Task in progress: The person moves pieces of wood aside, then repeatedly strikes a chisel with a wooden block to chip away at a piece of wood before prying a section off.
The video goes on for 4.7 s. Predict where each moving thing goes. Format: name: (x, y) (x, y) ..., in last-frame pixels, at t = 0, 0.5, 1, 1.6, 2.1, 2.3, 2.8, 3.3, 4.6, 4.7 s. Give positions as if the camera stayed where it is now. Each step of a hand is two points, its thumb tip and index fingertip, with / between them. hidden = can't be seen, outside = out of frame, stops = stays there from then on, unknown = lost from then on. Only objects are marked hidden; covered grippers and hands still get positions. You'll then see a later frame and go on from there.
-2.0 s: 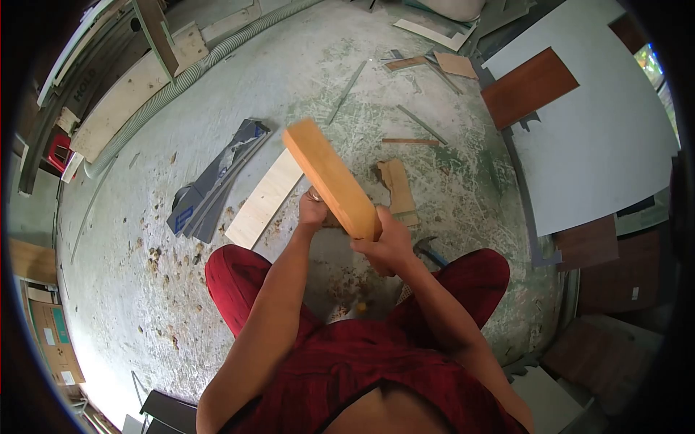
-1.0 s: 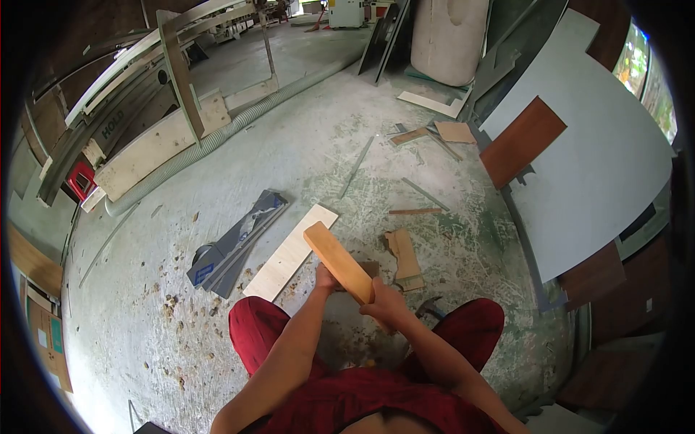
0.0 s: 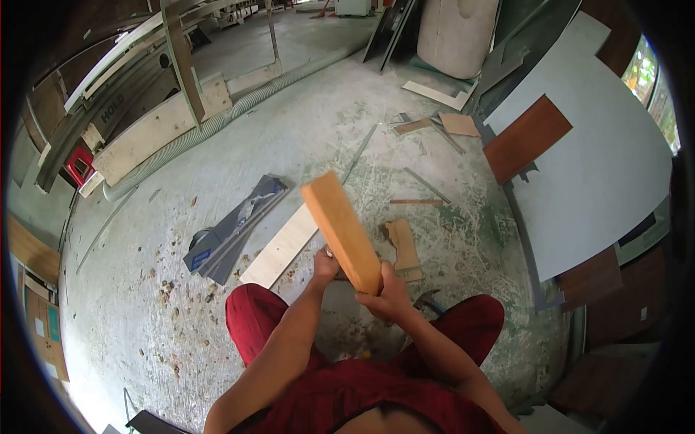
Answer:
long orange-brown wooden block: (347, 239) (379, 231) (376, 231) (359, 228) (383, 233) (399, 231) (391, 230) (364, 241) (347, 261) (347, 261)
left hand: (343, 253)/(342, 250) (327, 250)/(323, 249) (350, 255)/(347, 251) (353, 253)/(351, 248) (333, 260)/(328, 255) (327, 248)/(323, 249) (354, 257)/(349, 252) (354, 257)/(352, 253) (353, 260)/(346, 255) (353, 260)/(346, 254)
right hand: (358, 297)/(375, 276) (373, 276)/(387, 255) (376, 280)/(392, 258) (369, 286)/(388, 263) (382, 275)/(393, 257) (392, 268)/(405, 256) (387, 270)/(402, 255) (375, 288)/(393, 270) (360, 302)/(376, 277) (359, 302)/(376, 277)

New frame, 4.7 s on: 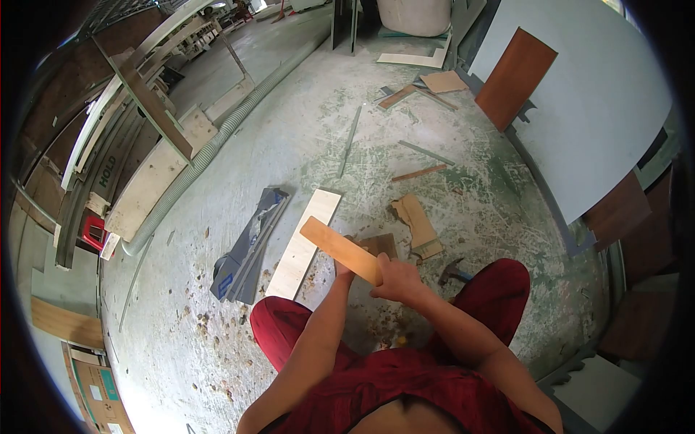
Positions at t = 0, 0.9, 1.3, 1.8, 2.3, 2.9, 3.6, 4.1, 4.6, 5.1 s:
long orange-brown wooden block: (350, 256) (344, 238) (338, 234) (360, 237) (361, 229) (338, 231) (379, 217) (363, 222) (357, 223) (330, 236)
wooden-handled chisel: hidden hidden hidden (346, 250) (331, 248) (337, 249) (319, 257) (319, 251) stops
left hand: (365, 251)/(357, 245) (359, 244)/(356, 242) (360, 245)/(359, 242) (360, 246)/(357, 242) (345, 249)/(341, 248) (350, 249)/(345, 244) (330, 249)/(326, 253) (330, 244)/(325, 253) (334, 246)/(328, 255) (337, 250)/(329, 250)
right hand: (372, 295)/(384, 266) (371, 290)/(388, 263) (366, 292)/(385, 265) (375, 281)/(388, 257) (375, 273)/(386, 250) (364, 286)/(377, 261) (381, 254)/(390, 238) (371, 261)/(380, 242) (366, 262)/(374, 242) (359, 283)/(370, 256)

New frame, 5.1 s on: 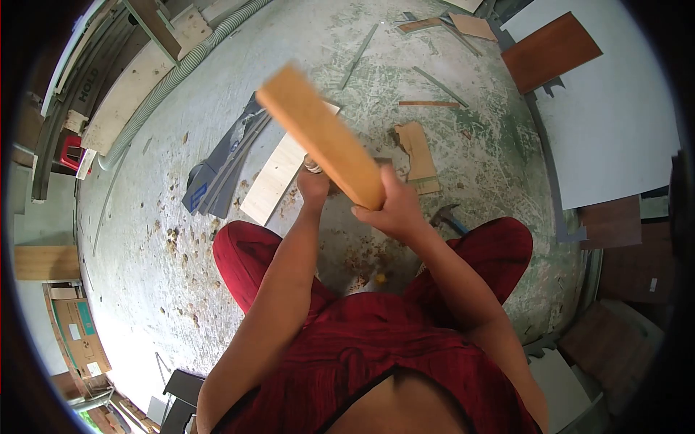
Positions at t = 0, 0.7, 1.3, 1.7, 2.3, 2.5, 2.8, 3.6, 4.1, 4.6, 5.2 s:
long orange-brown wooden block: (331, 146) (336, 154) (348, 136) (343, 139) (333, 169) (343, 179) (378, 143) (375, 144) (390, 191) (418, 201) (418, 201)
wooden-handled chisel: (313, 166) (314, 167) (319, 166) (316, 167) (323, 171) (325, 172) (329, 175) (330, 169) (326, 159) (312, 161) (313, 161)
left hand: (329, 166)/(320, 165) (330, 167)/(321, 162) (334, 167)/(325, 165) (334, 171)/(323, 168) (335, 171)/(325, 164) (337, 174)/(328, 168) (340, 188)/(336, 180) (342, 182)/(338, 171) (326, 174)/(333, 154) (311, 179)/(315, 156) (313, 183)/(315, 158)
right hand: (358, 210)/(375, 180) (361, 212)/(380, 184) (361, 217)/(382, 188) (362, 213)/(381, 181) (361, 224)/(376, 197) (366, 221)/(381, 196) (380, 192)/(393, 172) (377, 189)/(397, 172) (391, 208)/(402, 200) outside outside

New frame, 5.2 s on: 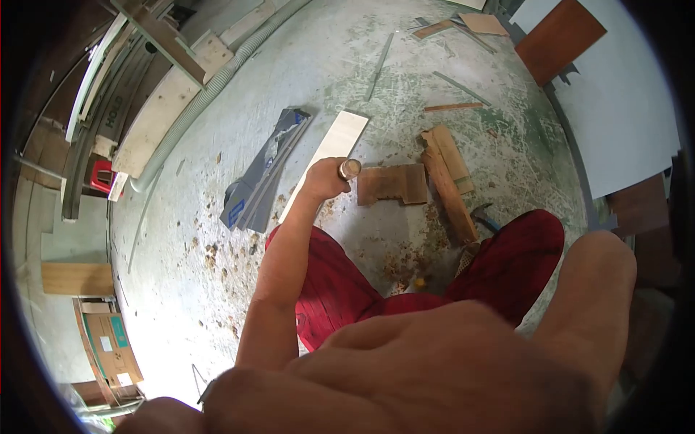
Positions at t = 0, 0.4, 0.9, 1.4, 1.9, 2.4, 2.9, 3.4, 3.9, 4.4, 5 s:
long orange-brown wooden block: (450, 195) (450, 195) (450, 195) (449, 193) (446, 190) (428, 158) (402, 170) (377, 151) (385, 158) (401, 143) (392, 171)
wooden-handled chisel: (347, 170) (346, 171) (354, 176) (360, 161) (361, 167) (364, 166) (368, 168) stops
left hand: (349, 191)/(349, 168) (347, 192)/(349, 169) (350, 194)/(351, 175) (372, 172)/(364, 168) (374, 177)/(365, 168) (377, 175)/(368, 165) (378, 180)/(373, 173) (382, 177)/(379, 168) (382, 175)/(380, 166) (381, 174)/(378, 167) (385, 170)/(382, 164)
right hand: outside/(359, 422) outside/(407, 417) (562, 432)/(549, 409) (438, 177)/(457, 170) (451, 223)/(466, 200) (426, 177)/(432, 170) (410, 210)/(420, 179) (393, 212)/(405, 176) (403, 215)/(415, 183) (411, 199)/(421, 170) (409, 213)/(423, 184)

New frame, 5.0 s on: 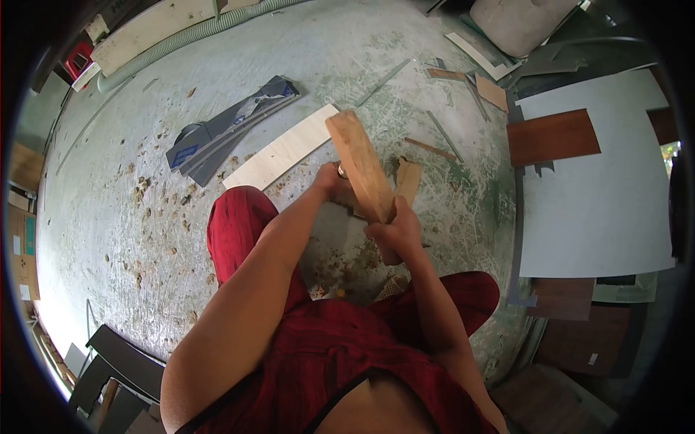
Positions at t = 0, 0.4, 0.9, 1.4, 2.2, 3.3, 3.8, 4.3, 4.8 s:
long orange-brown wooden block: (367, 182) (365, 182) (392, 160) (381, 150) (384, 169) (367, 180) (373, 178) (411, 162) (410, 155)
wooden-handled chisel: (341, 170) (341, 171) (340, 166) (342, 167) (339, 165) hidden (345, 172) (353, 170) (357, 171)
right hand: (370, 227)/(391, 206) (371, 228)/(389, 207) (380, 214)/(401, 191) (367, 216)/(389, 191) (378, 217)/(396, 198) (369, 226)/(392, 204) (372, 227)/(389, 206) (393, 216)/(411, 195) (386, 220)/(409, 197)

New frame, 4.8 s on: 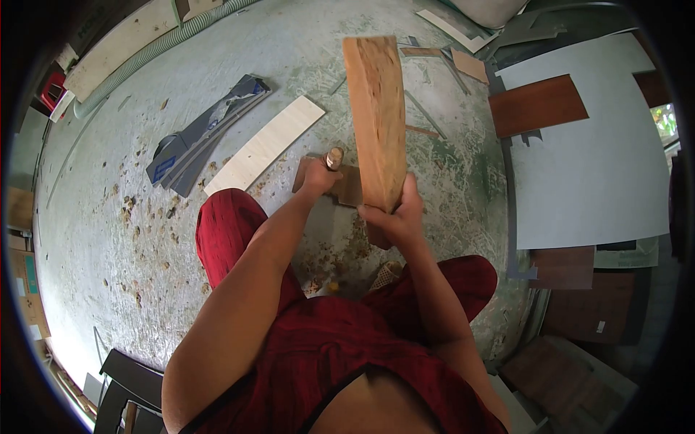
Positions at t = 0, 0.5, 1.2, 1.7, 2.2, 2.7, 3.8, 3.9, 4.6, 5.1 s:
long orange-brown wooden block: (380, 139) (360, 164) (384, 152) (381, 154) (357, 176) (364, 164) (360, 177) (358, 166) (376, 153) (393, 142)
wooden-handled chisel: (333, 161) (333, 163) (326, 156) (341, 162) (340, 164) (338, 166) (334, 166) (334, 167) (341, 164) (346, 168)
left hand: (343, 176)/(337, 163) (348, 176)/(344, 161) (339, 169)/(331, 166) (352, 177)/(345, 168) (354, 172)/(352, 163) (350, 178)/(348, 168) (353, 178)/(350, 167) (352, 177)/(349, 166) (351, 177)/(347, 164) (348, 184)/(355, 167)
right hand: (362, 210)/(385, 183) (362, 216)/(383, 193) (376, 202)/(388, 181) (370, 215)/(394, 193) (366, 224)/(388, 202) (367, 215)/(390, 192) (368, 218)/(392, 196) (366, 216)/(390, 192) (378, 209)/(396, 185) (385, 200)/(405, 175)

